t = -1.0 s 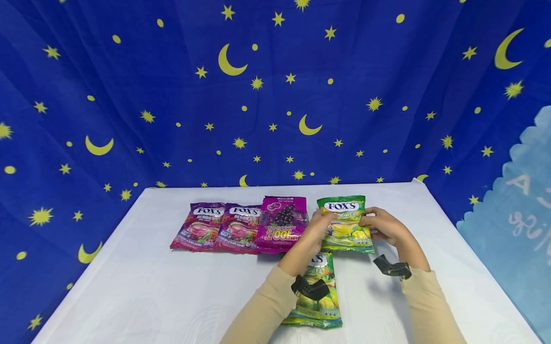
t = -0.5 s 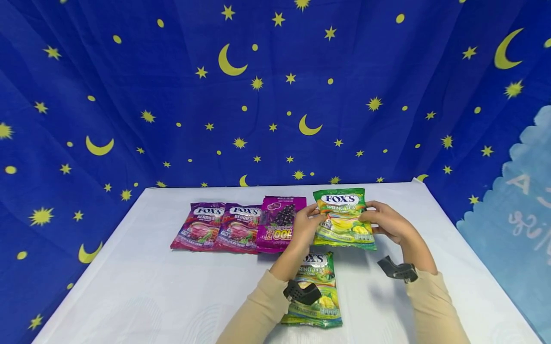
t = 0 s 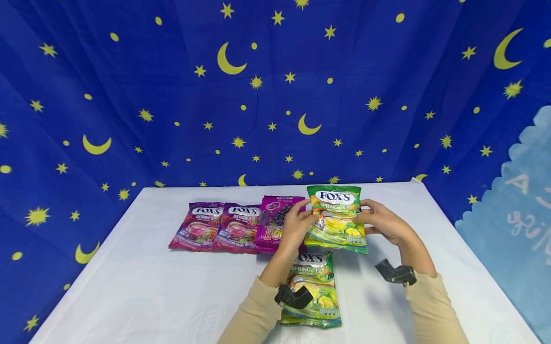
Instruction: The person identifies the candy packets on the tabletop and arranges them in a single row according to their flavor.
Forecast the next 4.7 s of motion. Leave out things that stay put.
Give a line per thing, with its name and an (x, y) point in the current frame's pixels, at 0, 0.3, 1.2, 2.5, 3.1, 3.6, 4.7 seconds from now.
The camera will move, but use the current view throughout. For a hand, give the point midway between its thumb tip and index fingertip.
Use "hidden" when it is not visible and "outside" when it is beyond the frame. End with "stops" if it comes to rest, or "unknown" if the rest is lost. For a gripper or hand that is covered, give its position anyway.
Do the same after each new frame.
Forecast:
left hand: (313, 207) (311, 206) (309, 210) (318, 219) (318, 224) (318, 222) (277, 253)
right hand: (351, 211) (349, 211) (348, 212) (352, 222) (352, 224) (352, 222) (353, 239)

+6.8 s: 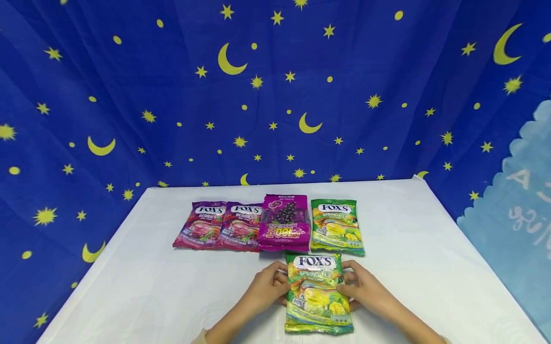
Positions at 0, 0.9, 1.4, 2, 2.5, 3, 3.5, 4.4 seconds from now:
green Fox's candy packet: (317, 292) (326, 285) (334, 279) (344, 268) (355, 260) (362, 251) (367, 245) (379, 235)
left hand: (291, 280) (297, 272) (303, 266) (315, 256) (327, 245) (334, 237) (341, 227) (353, 221)
right hand: (334, 277) (346, 267) (353, 263) (364, 253) (376, 244) (383, 240) (389, 234) (402, 227)

